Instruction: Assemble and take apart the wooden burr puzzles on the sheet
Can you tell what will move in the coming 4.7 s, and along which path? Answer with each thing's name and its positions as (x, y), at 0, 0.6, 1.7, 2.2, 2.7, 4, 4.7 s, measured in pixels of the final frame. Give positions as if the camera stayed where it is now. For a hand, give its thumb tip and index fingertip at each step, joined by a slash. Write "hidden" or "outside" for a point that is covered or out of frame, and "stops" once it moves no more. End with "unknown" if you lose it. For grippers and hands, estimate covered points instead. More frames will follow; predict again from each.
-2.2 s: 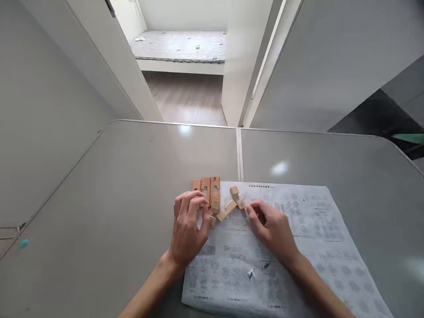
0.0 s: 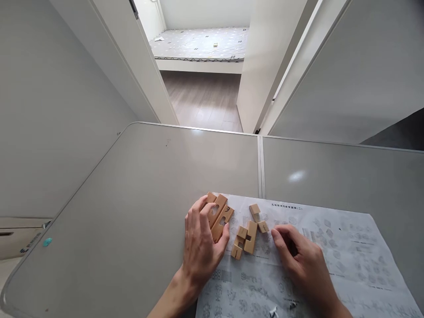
slotted wooden plank marked 3: (222, 223) (210, 274) (302, 310) (291, 249) (284, 241) (282, 246) (306, 232)
slotted wooden plank marked 1: (215, 211) (204, 254) (294, 283) (289, 234) (283, 226) (288, 257) (288, 257)
slotted wooden plank: (209, 201) (198, 242) (284, 266) (283, 220) (275, 211) (272, 216) (268, 225)
notched wooden puzzle block: (239, 243) (239, 243) (239, 243) (236, 228) (229, 224) (224, 222) (224, 222)
wooden bar with narrow notch: (251, 238) (251, 238) (251, 238) (250, 220) (245, 210) (241, 209) (241, 209)
wooden block with wide notch: (259, 219) (259, 219) (259, 219) (259, 201) (253, 194) stops
left hand: (222, 223)/(216, 205) (205, 270)/(203, 248) (275, 300)/(296, 286) (282, 249)/(292, 231) (274, 238)/(282, 222) (262, 224)/(274, 219) (264, 226)/(271, 218)
right hand: (273, 234)/(273, 242) (273, 233)/(273, 243) (286, 229)/(284, 241) (304, 222)/(298, 229) (284, 237)/(285, 235) (278, 249)/(285, 239) (300, 230)/(296, 237)

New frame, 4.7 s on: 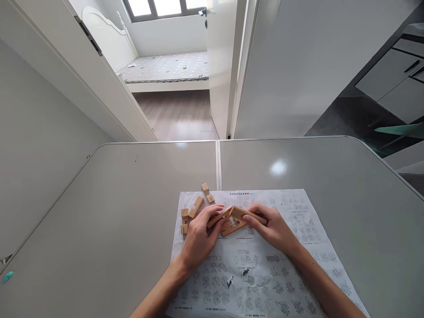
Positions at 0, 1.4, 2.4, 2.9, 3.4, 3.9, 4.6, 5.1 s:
slotted wooden plank marked 3: (248, 216) (236, 223) stops
slotted wooden plank: (220, 216) (221, 210) (224, 212) (225, 209) (227, 209) (228, 209) stops
left hand: (220, 219)/(224, 210) (216, 222)/(225, 202) (218, 223)/(228, 204) (220, 224)/(227, 203) (220, 226)/(228, 204) (220, 226)/(229, 204) (222, 227)/(229, 204) (224, 228)/(231, 203)
right hand: (243, 215)/(246, 223) (236, 225)/(235, 233) (234, 226)/(236, 236) (234, 225)/(236, 235) (234, 225)/(235, 235) (234, 224)/(237, 236) stops

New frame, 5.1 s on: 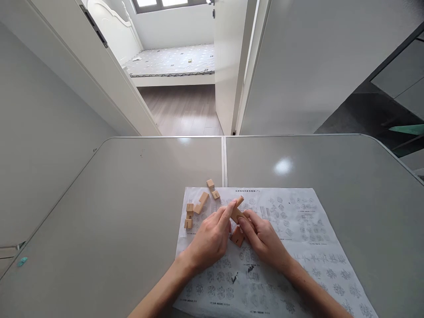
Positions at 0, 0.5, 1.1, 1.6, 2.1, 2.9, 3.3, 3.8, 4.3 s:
slotted wooden plank marked 3: (240, 219) (240, 219) (235, 215) (235, 218) (236, 220) (232, 216) (233, 217) stops
slotted wooden plank: (236, 205) (237, 206) (241, 208) (240, 210) (241, 212) (228, 208) stops
left hand: (228, 224)/(237, 200) (227, 225)/(240, 202) (230, 224)/(241, 202) (234, 223)/(244, 206) (232, 222)/(245, 209) (224, 215)/(228, 203) (225, 216)/(230, 204) stops
right hand: (240, 219)/(244, 231) (239, 219)/(246, 232) (241, 217)/(238, 226) (240, 219)/(240, 231) (239, 220)/(237, 231) (242, 216)/(240, 215) (240, 219)/(238, 215) stops

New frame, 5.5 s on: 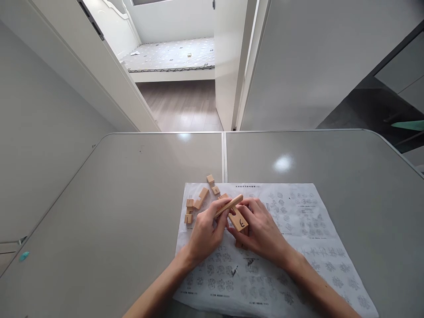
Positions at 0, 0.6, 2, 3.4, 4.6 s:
slotted wooden plank marked 1: (240, 238) (243, 245) (244, 247) (270, 213) (268, 211)
right hand: (230, 224)/(232, 214) (235, 222)/(235, 221) (235, 223)/(241, 234) (266, 191)/(261, 208) (264, 192)/(260, 203)

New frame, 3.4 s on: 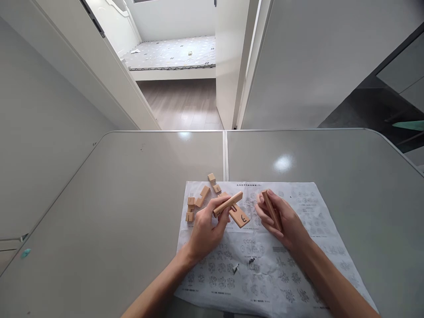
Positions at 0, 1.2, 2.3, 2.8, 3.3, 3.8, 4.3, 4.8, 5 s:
slotted wooden plank marked 3: (235, 211) (240, 217) (236, 224) (237, 232) (236, 231) (241, 236) (243, 238) (243, 238) (240, 235)
slotted wooden plank marked 1: (272, 211) (269, 209) (264, 205) (261, 210) (260, 210) (257, 225) (255, 224) (250, 224) (244, 219)
slotted wooden plank: (229, 204) (232, 208) (232, 212) (233, 214) (238, 217) (239, 220) (238, 220) (237, 215) (236, 210)
left hand: (227, 209)/(230, 199) (230, 213)/(235, 204) (231, 214)/(237, 206) (232, 218)/(238, 209) (233, 221)/(242, 219) (238, 224)/(246, 223) (242, 228)/(246, 227) (241, 228)/(245, 224) (238, 223)/(243, 217)
right hand: (267, 189)/(262, 206) (265, 190)/(261, 202) (262, 197)/(252, 199) (259, 203)/(252, 209) (257, 205)/(247, 210) (255, 220)/(239, 228) (251, 219)/(250, 222) (250, 214)/(246, 220) (251, 210)/(244, 216)

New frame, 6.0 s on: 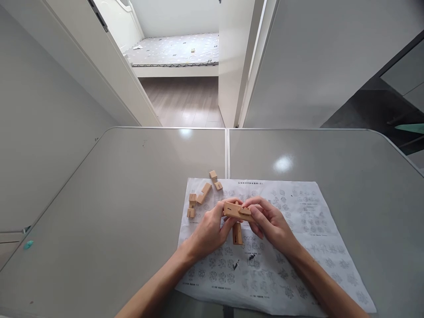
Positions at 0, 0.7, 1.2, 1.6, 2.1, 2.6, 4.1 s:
slotted wooden plank marked 1: (242, 213) (241, 214) (242, 212) (242, 212) (240, 212) (238, 223) (234, 216)
slotted wooden plank: hidden hidden (235, 204) (238, 206) (242, 210) (241, 218) (240, 213)
left hand: (236, 217)/(238, 205) (235, 217)/(239, 205) (236, 217)/(238, 204) (237, 217)/(239, 204) (235, 222)/(240, 201) (228, 210)/(238, 205) (251, 250)/(239, 200)
right hand: (251, 208)/(243, 211) (250, 209)/(243, 214) (250, 208)/(244, 212) (249, 207)/(244, 212) (247, 208)/(242, 211) (242, 214)/(239, 217) (244, 208)/(244, 215)

